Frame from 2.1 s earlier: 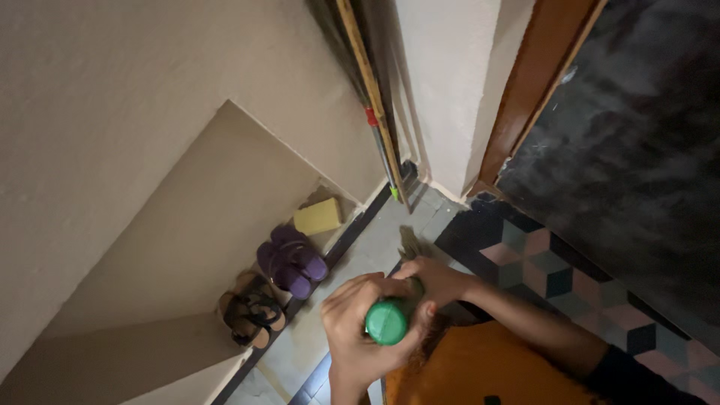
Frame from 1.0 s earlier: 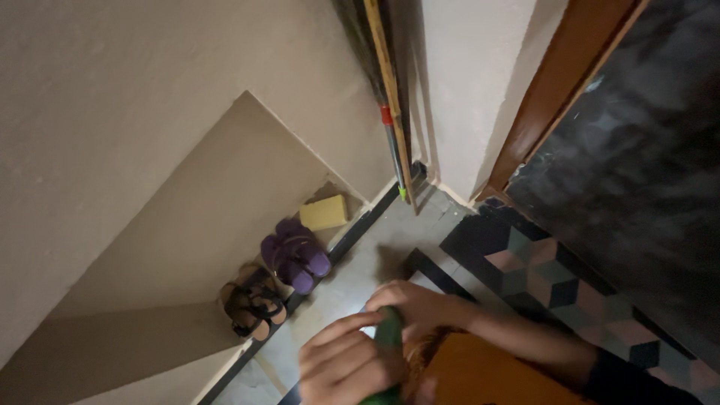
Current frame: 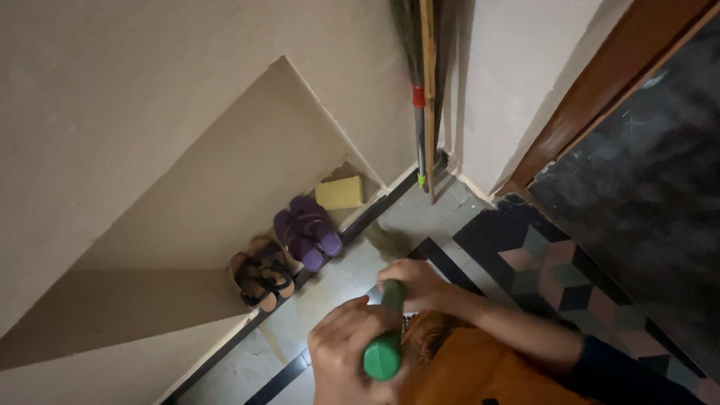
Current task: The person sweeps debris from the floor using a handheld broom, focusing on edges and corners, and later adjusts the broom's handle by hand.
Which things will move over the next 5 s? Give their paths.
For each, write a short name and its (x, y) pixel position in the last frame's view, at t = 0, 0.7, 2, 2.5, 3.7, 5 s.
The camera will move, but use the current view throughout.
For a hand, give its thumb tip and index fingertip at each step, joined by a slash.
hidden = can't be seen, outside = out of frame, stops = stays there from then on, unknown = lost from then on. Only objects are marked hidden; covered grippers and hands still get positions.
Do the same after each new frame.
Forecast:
green-handled grass broom: (393, 295) (434, 290) (457, 248) (449, 251) (418, 296) (466, 246)
left hand: (411, 342)/(396, 329) (426, 342)/(406, 329) (512, 319)/(485, 302) (447, 284)/(434, 278) (446, 366)/(435, 340) (508, 311)/(484, 300)
right hand: (381, 302)/(387, 293) (430, 296)/(433, 287) (444, 255)/(442, 234) (442, 260)/(443, 243) (403, 308)/(403, 296) (446, 241)/(444, 228)

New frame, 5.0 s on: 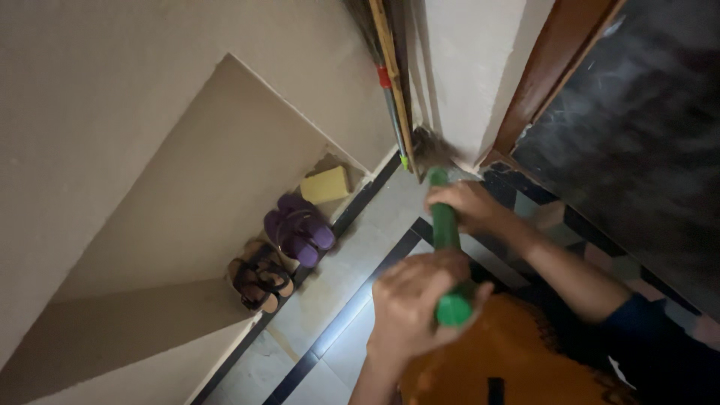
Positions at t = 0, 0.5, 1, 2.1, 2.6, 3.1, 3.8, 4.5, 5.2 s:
green-handled grass broom: (444, 225) (443, 257) (459, 256) (444, 252) (405, 244) (347, 286) (445, 246) (369, 275) (352, 282)
left hand: (485, 286)/(461, 278) (465, 372)/(447, 353) (463, 338)/(451, 321) (447, 333)/(447, 332) (375, 303)/(372, 296) (316, 358)/(311, 345) (455, 319)/(444, 307) (282, 315)/(246, 296) (365, 326)/(348, 320)
right hand: (429, 222)/(425, 209) (434, 258)/(430, 242) (445, 258)/(450, 247) (430, 247)/(434, 243) (409, 243)/(407, 231) (361, 302)/(354, 286) (437, 255)/(439, 247) (389, 284)/(392, 279) (357, 294)/(355, 281)

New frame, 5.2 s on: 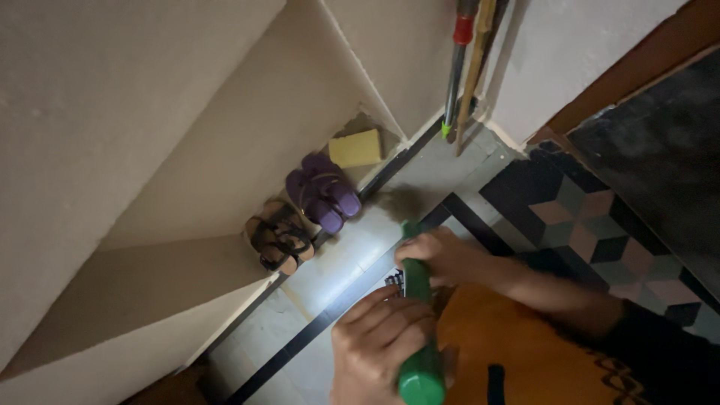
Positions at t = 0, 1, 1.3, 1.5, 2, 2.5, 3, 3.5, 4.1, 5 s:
green-handled grass broom: (415, 276) (473, 248) (481, 231) (491, 231) (476, 227) (505, 246) (484, 231) (481, 258) (449, 302) (430, 281)
left hand: (451, 341)/(430, 331) (470, 346)/(463, 330) (477, 321)/(481, 287) (490, 327)/(495, 294) (488, 325)/(489, 308) (499, 324)/(493, 301) (492, 322)/(490, 293) (508, 357)/(480, 348) (406, 360)/(417, 353) (441, 324)/(432, 328)
right hand: (408, 282)/(407, 268) (464, 252)/(456, 229) (466, 227)/(467, 213) (477, 234)/(478, 217) (464, 231)/(460, 213) (484, 253)/(488, 235) (463, 240)/(467, 223) (455, 256)/(461, 247) (451, 312)/(448, 301) (421, 297)/(420, 281)

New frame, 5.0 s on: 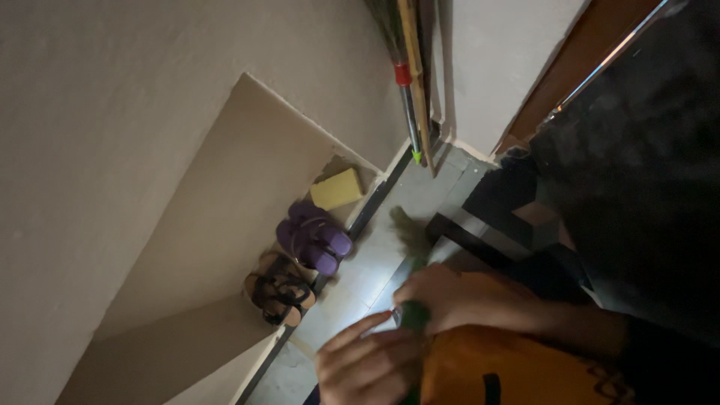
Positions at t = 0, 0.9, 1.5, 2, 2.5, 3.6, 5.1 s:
green-handled grass broom: (414, 313) (475, 266) (464, 273) (477, 260) (476, 238) (470, 270) (456, 272)
left hand: (422, 356)/(415, 361) (473, 364)/(463, 335) (471, 361)/(454, 355) (488, 357)/(488, 325) (475, 348)/(482, 305) (448, 342)/(440, 314) (464, 384)/(455, 381)
right hand: (414, 328)/(411, 313) (462, 280)/(461, 263) (445, 278)/(451, 261) (460, 267)/(460, 244) (457, 240)/(459, 228) (463, 277)/(454, 263) (445, 285)/(439, 263)

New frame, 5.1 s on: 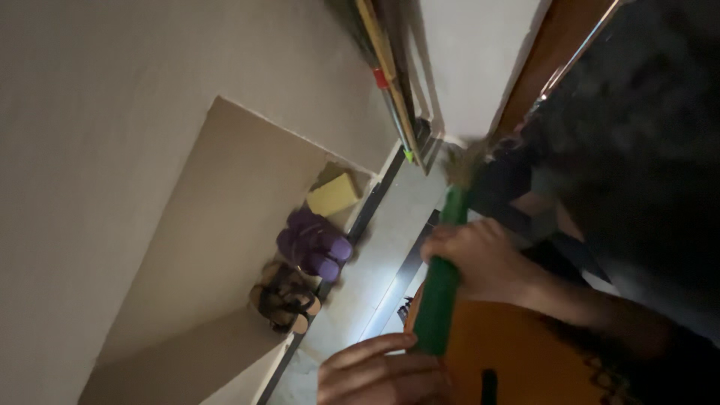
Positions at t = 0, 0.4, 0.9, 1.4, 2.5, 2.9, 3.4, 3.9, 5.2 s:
green-handled grass broom: (442, 272) (441, 298) (395, 355) (410, 339) (400, 368) (400, 373) (443, 327) (452, 267) (479, 275)
left hand: (447, 386)/(440, 382) outside outside/(415, 402) outside outside outside outside/(416, 399) (471, 357)/(455, 336) (469, 383)/(468, 345)
right hand: (437, 285)/(429, 263) (449, 306)/(428, 287) (405, 363)/(389, 359) (408, 339)/(403, 329) (406, 365)/(394, 351) (399, 374)/(404, 365) (435, 323)/(431, 310) (454, 265)/(443, 248) (470, 264)/(472, 249)

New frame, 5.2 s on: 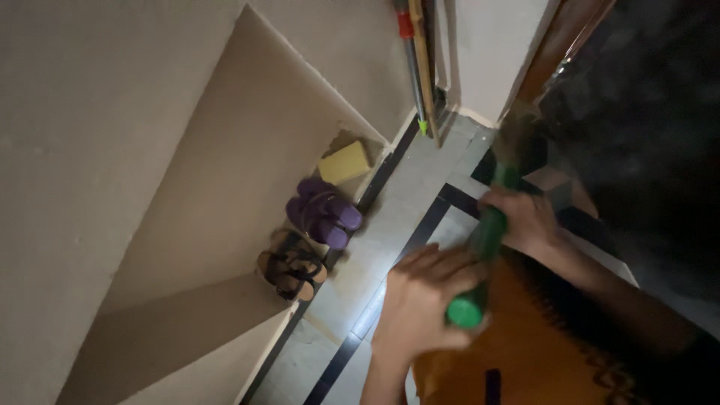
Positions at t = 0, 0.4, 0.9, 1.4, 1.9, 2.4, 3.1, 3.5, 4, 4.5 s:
green-handled grass broom: (492, 223) (495, 261) (497, 247) (460, 207) (500, 230) (459, 229) (505, 243) (505, 234) (508, 220) (514, 209)
left hand: (480, 314)/(479, 279) (495, 368)/(476, 360) (478, 332)/(479, 311) (509, 303)/(487, 300) (514, 311)/(494, 292) (505, 333)/(477, 326) (508, 371)/(489, 354) (521, 329)/(508, 318) (541, 321)/(516, 306) (553, 286)/(523, 268)
right hand: (481, 221)/(483, 206) (485, 264)/(490, 243) (482, 250)/(496, 232) (445, 198)/(436, 195) (487, 234)/(489, 217) (446, 221)/(444, 219) (495, 241)/(494, 222) (491, 228)/(490, 213) (491, 223)/(490, 204) (502, 219)/(498, 200)

